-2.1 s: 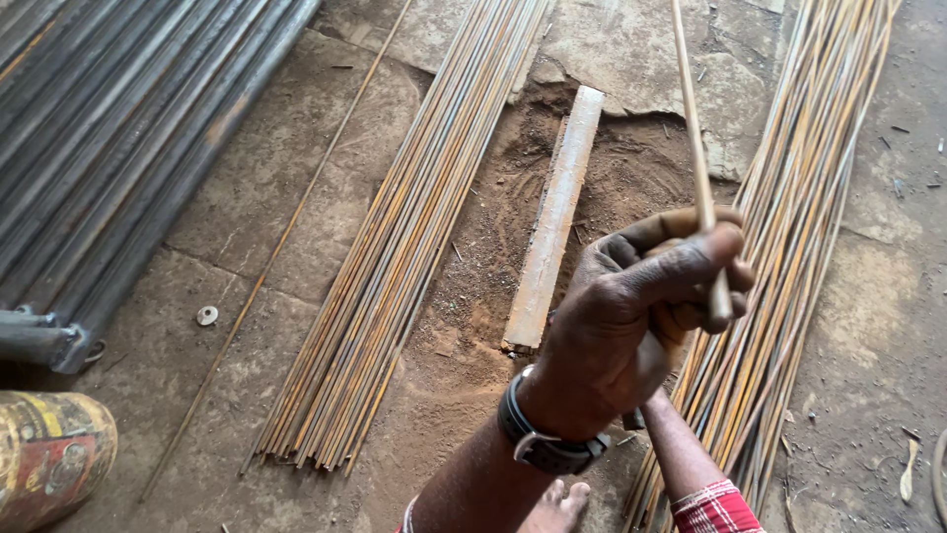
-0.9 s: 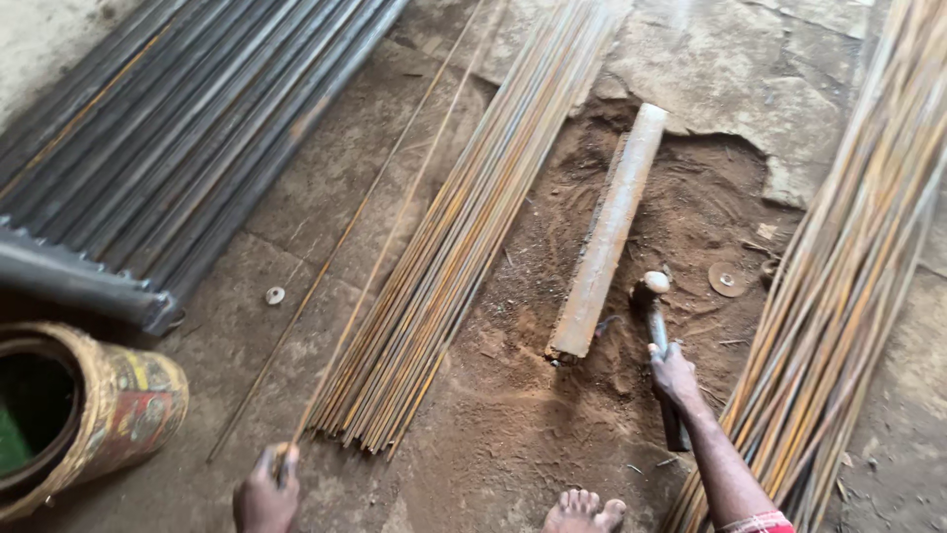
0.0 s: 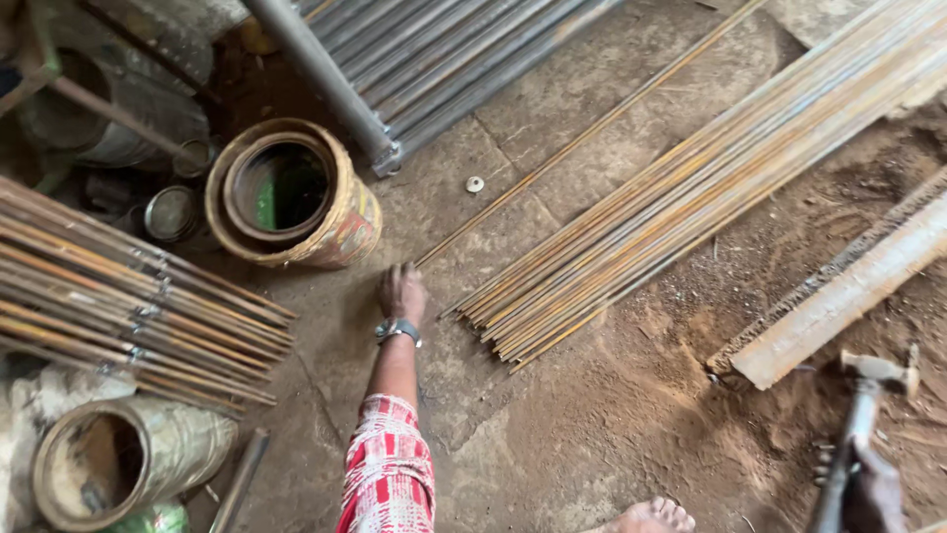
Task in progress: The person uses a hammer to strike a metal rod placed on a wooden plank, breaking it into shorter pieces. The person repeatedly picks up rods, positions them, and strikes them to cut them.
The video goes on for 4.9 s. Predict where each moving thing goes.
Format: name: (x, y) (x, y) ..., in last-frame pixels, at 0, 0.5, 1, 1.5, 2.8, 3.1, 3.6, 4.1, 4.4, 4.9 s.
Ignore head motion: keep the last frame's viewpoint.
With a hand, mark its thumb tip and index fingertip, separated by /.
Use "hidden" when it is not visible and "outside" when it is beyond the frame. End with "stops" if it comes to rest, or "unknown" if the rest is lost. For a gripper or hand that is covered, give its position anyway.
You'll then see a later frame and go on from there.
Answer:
hammer with dark metal handle: (860, 422) (800, 478) (800, 478) (800, 478) (800, 478) (800, 478) (800, 478) (800, 478) (786, 487) (765, 502)
thin rusty metal rod: (589, 132) (549, 141) (690, 107) stops
thin rusty metal rod: hidden hidden hidden hidden outside outside (921, 306) outside outside outside
left hand: (417, 274)/(411, 266) (395, 256)/(394, 259) outside outside outside (711, 514)/(718, 504) (660, 475)/(667, 462) outside outside outside
right hand: (859, 425)/(823, 430) (789, 470)/(792, 485) outside outside outside outside (852, 336)/(877, 321) outside/(944, 399) (829, 450)/(851, 441) (776, 456)/(806, 447)

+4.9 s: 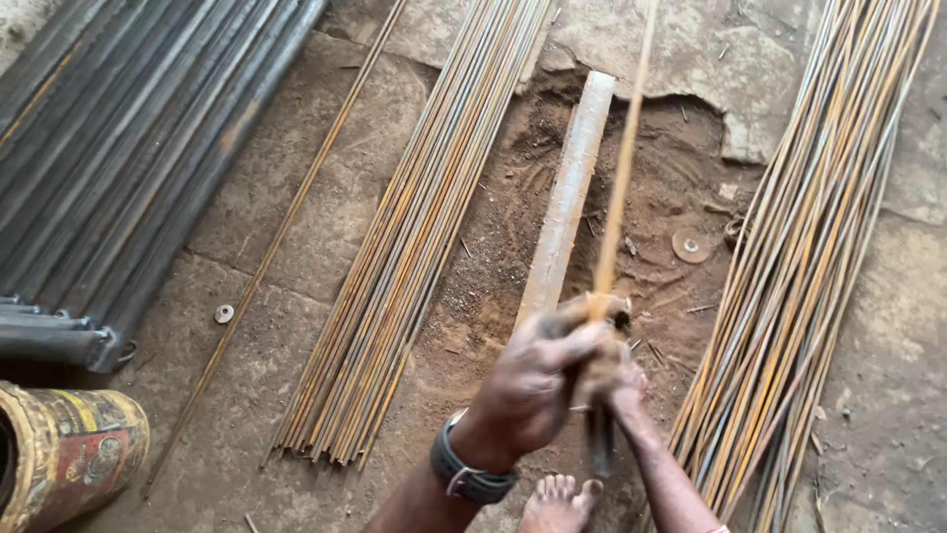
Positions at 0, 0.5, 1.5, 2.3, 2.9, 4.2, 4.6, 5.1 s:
hammer with dark metal handle: (602, 407) (617, 352) (616, 284) (613, 249) (628, 320) (632, 317) (634, 314) (641, 311)
thin rusty metal rod: (629, 141) (582, 180) (577, 184) (571, 177) (598, 174) (574, 194) (576, 214) (575, 225)
left hand: (591, 326)/(621, 312) (533, 338)/(515, 342) (539, 332)/(519, 337) (537, 338)/(516, 343) (561, 355)/(565, 348) (527, 354)/(544, 356) (522, 385)/(530, 394) (527, 402)/(535, 420)
right hand: (591, 366)/(604, 345) (623, 352)/(608, 361) (619, 312)/(617, 310) (622, 263)/(623, 273) (627, 313)/(635, 318) (629, 319)/(642, 328) (632, 323)/(643, 330) (641, 314)/(643, 320)

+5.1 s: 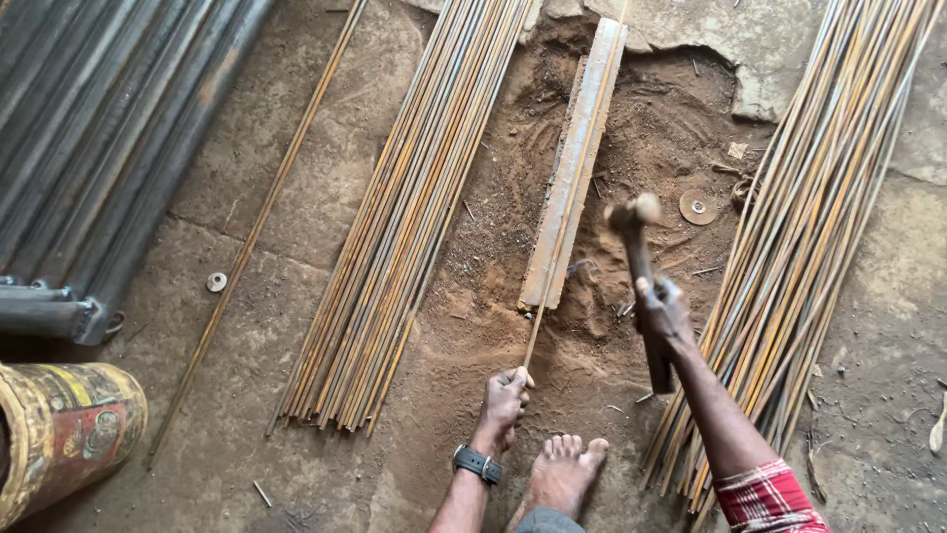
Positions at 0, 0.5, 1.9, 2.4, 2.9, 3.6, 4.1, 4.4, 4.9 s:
hammer with dark metal handle: (642, 275) (626, 208) (652, 129) (636, 242) (627, 244) (632, 221) (638, 273) (664, 228) (644, 185)
thin rusty metal rod: (574, 185) (574, 187) (575, 192) (585, 163) (682, 105) (667, 97) (579, 181) (580, 180) (585, 170)
left hand: (522, 368)/(530, 386) (523, 380)/(533, 396) (522, 411)/(525, 429) (532, 378)/(539, 376) (660, 285)/(695, 271) (636, 232)/(684, 221) (535, 374)/(540, 395) (534, 365)/(537, 386) (536, 364)/(541, 388)
right hand: (641, 278)/(641, 284) (625, 218)/(630, 216) (651, 144)/(651, 154) (635, 245)/(636, 252) (631, 278)/(636, 281) (626, 272)/(633, 278) (637, 276)/(633, 283) (661, 253)/(655, 252) (640, 206)/(638, 206)

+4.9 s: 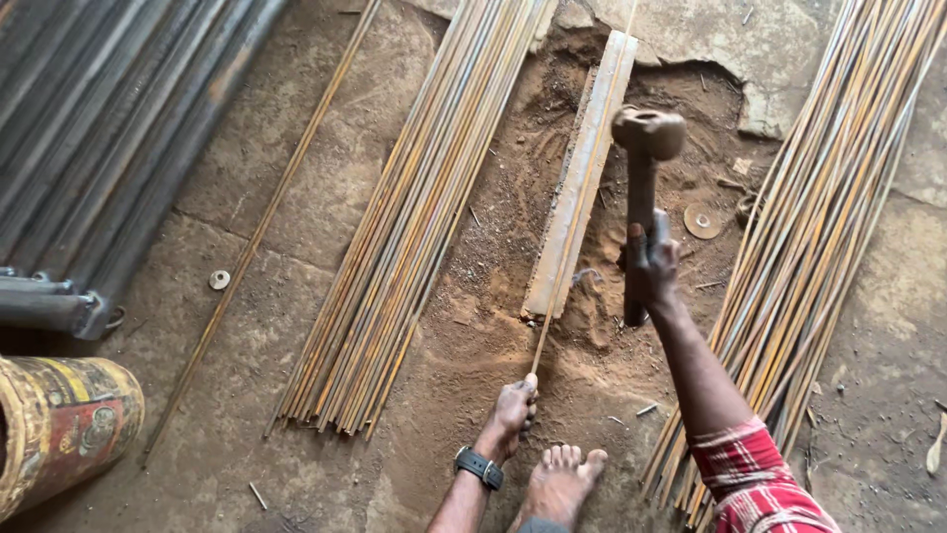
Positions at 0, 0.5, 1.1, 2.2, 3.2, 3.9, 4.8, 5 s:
hammer with dark metal handle: (641, 204) (632, 209) (630, 258) (664, 239) (635, 197) (625, 237) (633, 287) (651, 277)
thin rusty metal rod: (583, 188) (582, 185) (703, 139) (578, 211) (578, 200) (757, 126) (563, 234) (568, 234)
left hand: (531, 376)/(536, 401) (531, 378)/(535, 401) (699, 291)/(728, 285) (519, 408)/(522, 438) (522, 413)/(526, 437) (767, 204)/(803, 202) (513, 473)/(511, 449) (506, 474)/(509, 464)
right hand: (637, 225)/(635, 225) (637, 212)/(635, 219) (638, 291)/(645, 295) (661, 260)/(657, 262) (631, 211)/(633, 212) (635, 286)/(646, 292) (634, 287)/(637, 297) (653, 280)/(651, 295)

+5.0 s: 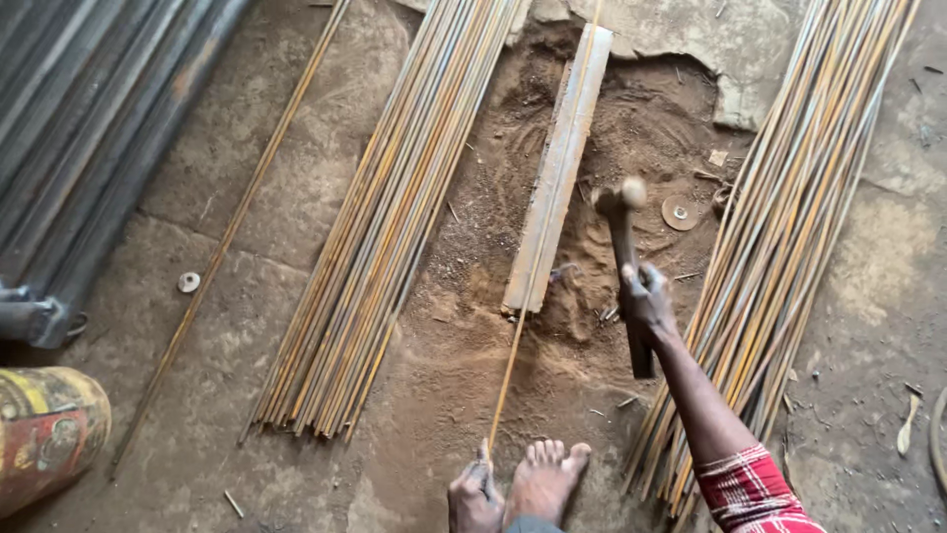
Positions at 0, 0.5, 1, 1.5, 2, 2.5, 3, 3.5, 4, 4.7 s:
hammer with dark metal handle: (627, 264) (606, 179) (629, 248) (612, 293) (611, 294) (611, 295) (619, 305) (590, 291) (604, 246) (623, 303)
thin rusty metal rod: (545, 222) (544, 217) (565, 186) (613, 137) (759, 80) (594, 131) (565, 149) (567, 142) (570, 142) (597, 139)
left hand: (486, 464)/(489, 454) (553, 470)/(572, 455) (508, 413)/(510, 390) (581, 351)/(594, 334) (727, 175)/(781, 224) (557, 326)/(566, 325) (525, 306)/(506, 308) (526, 298)/(505, 298) (528, 302)/(506, 302) (544, 333)/(520, 314)
right hand: (629, 266)/(627, 282) (605, 190)/(609, 203) (630, 251)/(624, 259) (613, 300)/(611, 308) (608, 299)/(608, 308) (612, 298)/(612, 309) (621, 313)/(616, 323) (594, 307)/(598, 310) (608, 258)/(604, 267) (616, 311)/(611, 327)

